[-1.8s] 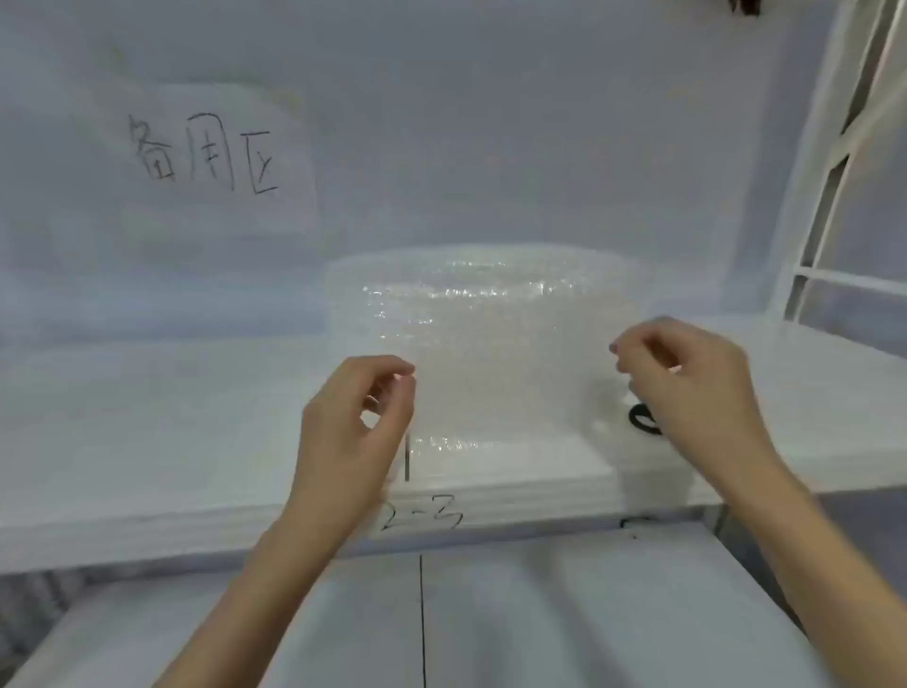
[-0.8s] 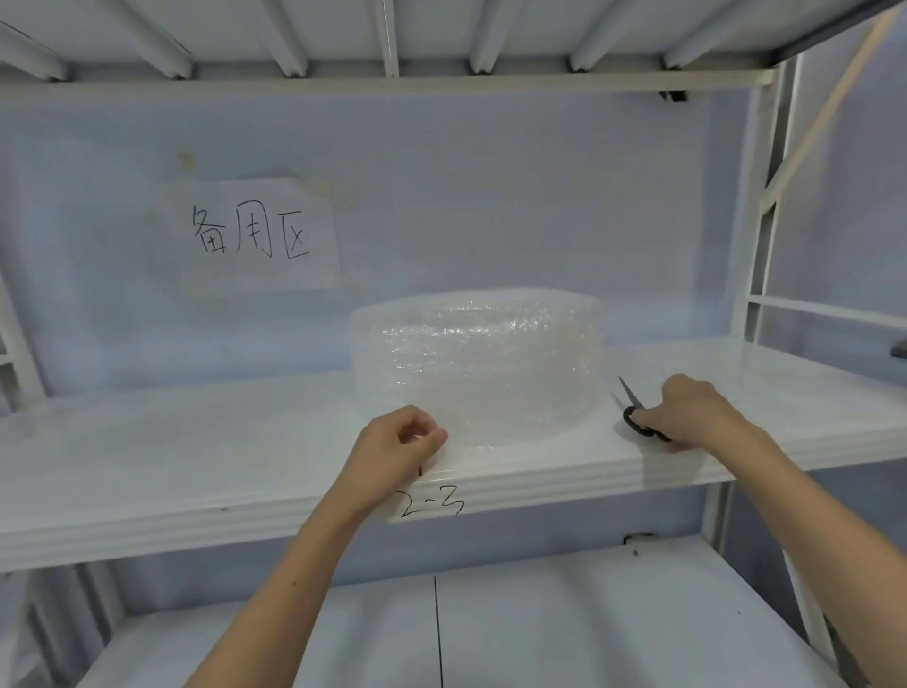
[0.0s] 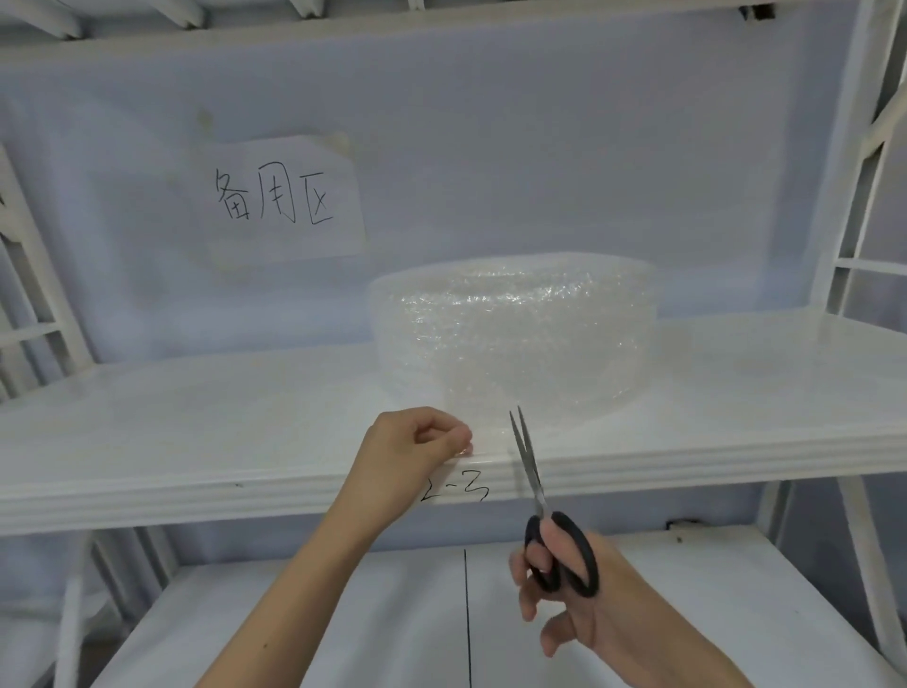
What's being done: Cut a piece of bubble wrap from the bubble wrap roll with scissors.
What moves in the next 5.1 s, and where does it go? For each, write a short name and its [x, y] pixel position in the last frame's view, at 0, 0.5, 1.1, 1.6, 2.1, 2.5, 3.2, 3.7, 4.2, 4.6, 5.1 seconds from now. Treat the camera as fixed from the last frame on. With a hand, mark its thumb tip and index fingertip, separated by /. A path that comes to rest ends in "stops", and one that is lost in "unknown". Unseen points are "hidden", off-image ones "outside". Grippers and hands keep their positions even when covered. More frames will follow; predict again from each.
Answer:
black-handled scissors: [544, 518] [506, 527] [491, 493] [490, 497] [485, 481] [487, 474] [482, 481] [480, 475] [483, 473] [478, 469] [480, 457]
left hand: [463, 432]/[471, 441] [464, 436]/[467, 444] [465, 439]/[468, 446] [468, 446]/[469, 453] [471, 454]/[472, 466] [476, 466]/[479, 475] [459, 410]/[462, 433] [458, 415]/[463, 436] [460, 419]/[462, 438] [463, 420]/[464, 440] [469, 434]/[471, 451]
right hand: [519, 520]/[542, 577] [494, 531]/[505, 595] [480, 498]/[487, 555] [473, 505]/[484, 559] [467, 488]/[481, 542] [466, 478]/[484, 535] [462, 490]/[479, 541] [458, 482]/[472, 538] [464, 477]/[478, 529] [455, 475]/[464, 522] [462, 469]/[451, 512]

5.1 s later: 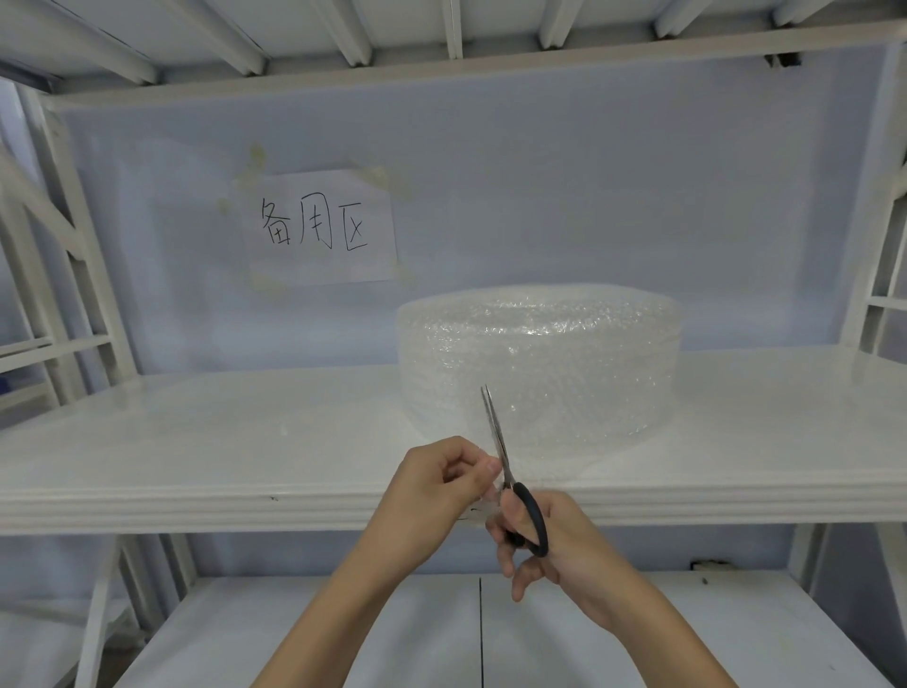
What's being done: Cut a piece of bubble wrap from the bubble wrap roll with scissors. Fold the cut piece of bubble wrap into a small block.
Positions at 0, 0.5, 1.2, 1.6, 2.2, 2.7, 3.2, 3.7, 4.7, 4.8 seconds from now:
black-handled scissors: [510, 484] [511, 471] [512, 474] [510, 462] [506, 440] [481, 422] [653, 359] [678, 426] [635, 421] [635, 421]
small bubble wrap piece: hidden hidden hidden hidden hidden hidden [406, 442] [418, 428] [335, 430] [333, 429]
left hand: [496, 460]/[499, 477] [489, 464]/[496, 479] [486, 411]/[495, 431] [491, 422]/[495, 445] [489, 436]/[496, 456] [460, 444]/[468, 466] [405, 406]/[423, 407] [406, 416]/[428, 405] [322, 396]/[330, 382] [323, 400]/[332, 384]
right hand: [493, 494]/[477, 537] [496, 490]/[486, 524] [486, 477]/[501, 530] [489, 469]/[495, 515] [493, 443]/[512, 499] [456, 427]/[482, 482] [623, 368]/[615, 395] [686, 409]/[721, 446] [339, 415]/[330, 421] [338, 412]/[328, 421]

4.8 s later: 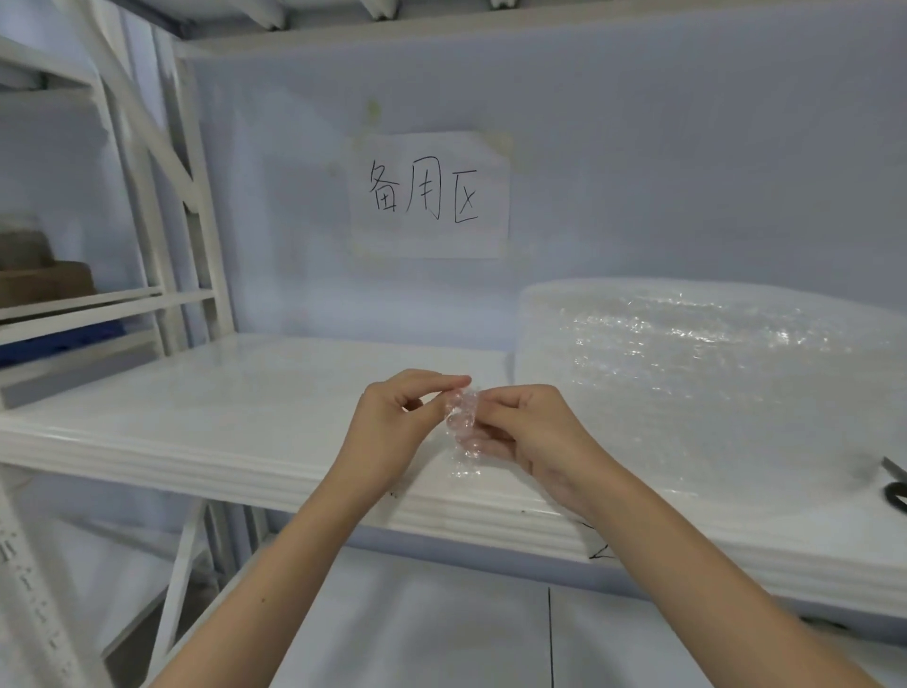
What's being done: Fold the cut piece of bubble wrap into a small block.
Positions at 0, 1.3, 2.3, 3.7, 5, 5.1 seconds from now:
small bubble wrap piece: [463, 426] [462, 405] [459, 370] [390, 388] [359, 402] [360, 405]
left hand: [455, 392]/[471, 375] [448, 395]/[467, 371] [461, 387]/[466, 391] [379, 396]/[374, 388] [341, 417]/[329, 421] [341, 415]/[361, 407]
right hand: [469, 407]/[454, 414] [471, 363]/[458, 378] [462, 347]/[454, 344] [397, 362]/[398, 353] [375, 381]/[367, 393] [384, 372]/[374, 381]

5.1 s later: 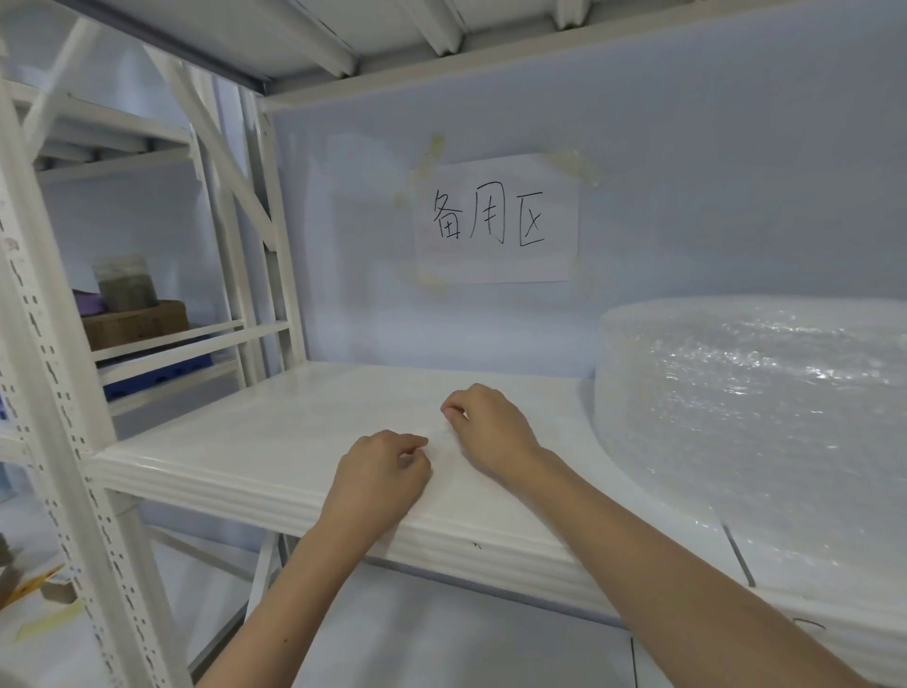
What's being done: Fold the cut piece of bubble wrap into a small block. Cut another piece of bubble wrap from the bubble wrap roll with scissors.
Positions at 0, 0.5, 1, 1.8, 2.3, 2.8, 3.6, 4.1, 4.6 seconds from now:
black-handled scissors: outside outside outside outside outside outside outside [906, 649] outside
bubble wrap roll: [769, 433] [769, 433] [769, 433] [796, 423] [792, 418] [797, 421] [803, 423] stops
left hand: [417, 453]/[434, 444] [549, 457]/[563, 437] [840, 561]/[845, 580] [877, 603]/[875, 578] [817, 588]/[829, 609] [840, 597]/[831, 612] [888, 639]/[874, 652] [868, 582]/[873, 611] [872, 530]/[872, 568]
right hand: [457, 406]/[445, 415] [835, 506]/[810, 528] outside outside outside outside outside outside outside

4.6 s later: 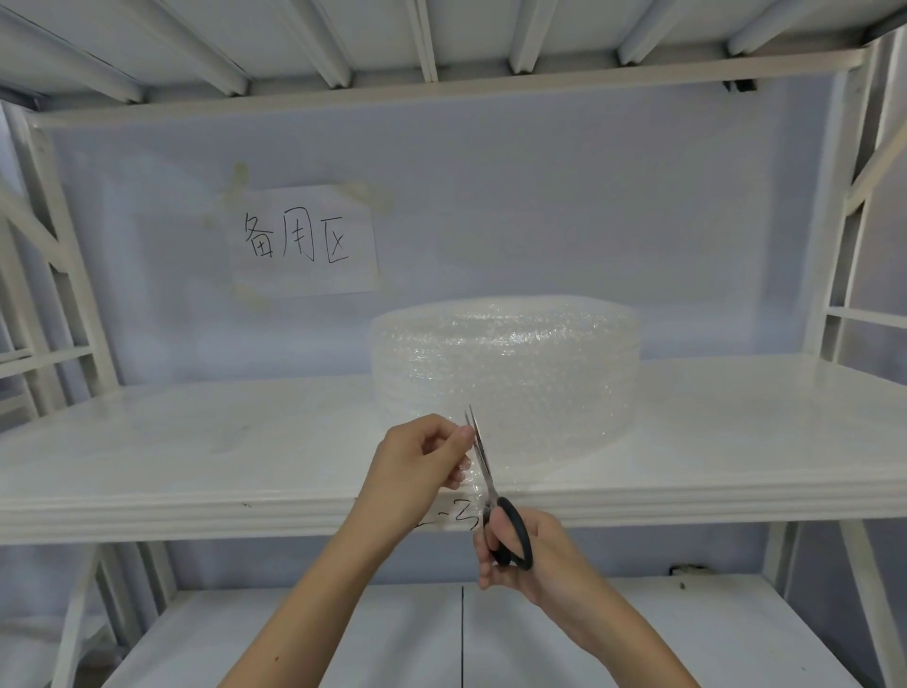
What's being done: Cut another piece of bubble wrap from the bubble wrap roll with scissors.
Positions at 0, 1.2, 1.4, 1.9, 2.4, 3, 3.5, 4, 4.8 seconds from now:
black-handled scissors: [495, 501] [483, 459] [485, 464] [489, 476] [483, 453] [482, 439] [466, 418] [624, 366] [648, 423]
small bubble wrap piece: hidden hidden hidden hidden hidden hidden [444, 484] [421, 456] [415, 446]
left hand: [469, 429]/[470, 452] [467, 441]/[467, 467] [466, 429]/[467, 458] [460, 410]/[467, 437] [463, 418]/[470, 448] [467, 431]/[475, 460] [438, 438]/[446, 466] [412, 424]/[430, 439] [405, 418]/[425, 421]
right hand: [476, 507]/[482, 555] [467, 463]/[474, 513] [469, 471]/[479, 518] [474, 480]/[485, 532] [469, 455]/[471, 502] [465, 439]/[466, 492] [445, 424]/[451, 476] [588, 381]/[586, 409] [645, 429]/[667, 448]

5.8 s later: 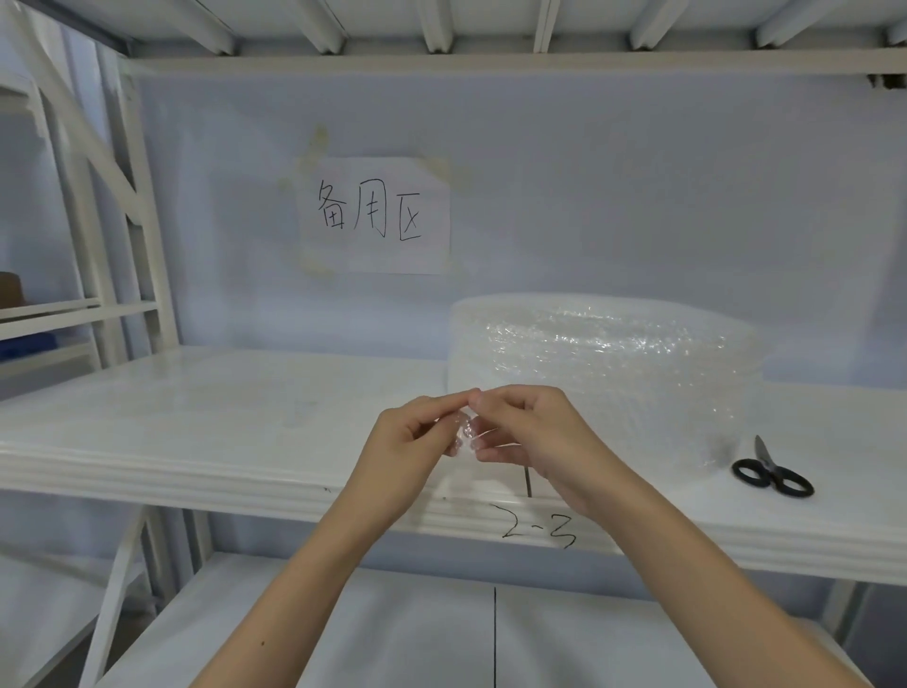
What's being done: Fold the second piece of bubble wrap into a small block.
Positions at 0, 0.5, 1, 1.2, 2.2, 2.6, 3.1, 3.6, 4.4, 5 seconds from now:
small bubble wrap piece: [466, 430] [433, 419] [436, 425] [436, 426] [443, 427] [446, 431] [452, 437] [461, 426] [448, 423] [449, 422]
left hand: [454, 417]/[482, 389] [429, 412]/[440, 390] [430, 404]/[443, 394] [430, 403]/[443, 386] [440, 409]/[448, 409] [445, 410]/[464, 409] [448, 402]/[478, 414] [460, 428]/[468, 404] [446, 425]/[443, 433] [438, 426]/[444, 435]
right hand: [473, 395]/[462, 413] [433, 408]/[432, 398] [437, 399]/[440, 393] [434, 403]/[442, 397] [449, 399]/[445, 398] [444, 409]/[453, 402] [452, 407]/[463, 406] [461, 403]/[465, 396] [445, 399]/[443, 387] [450, 399]/[452, 392]

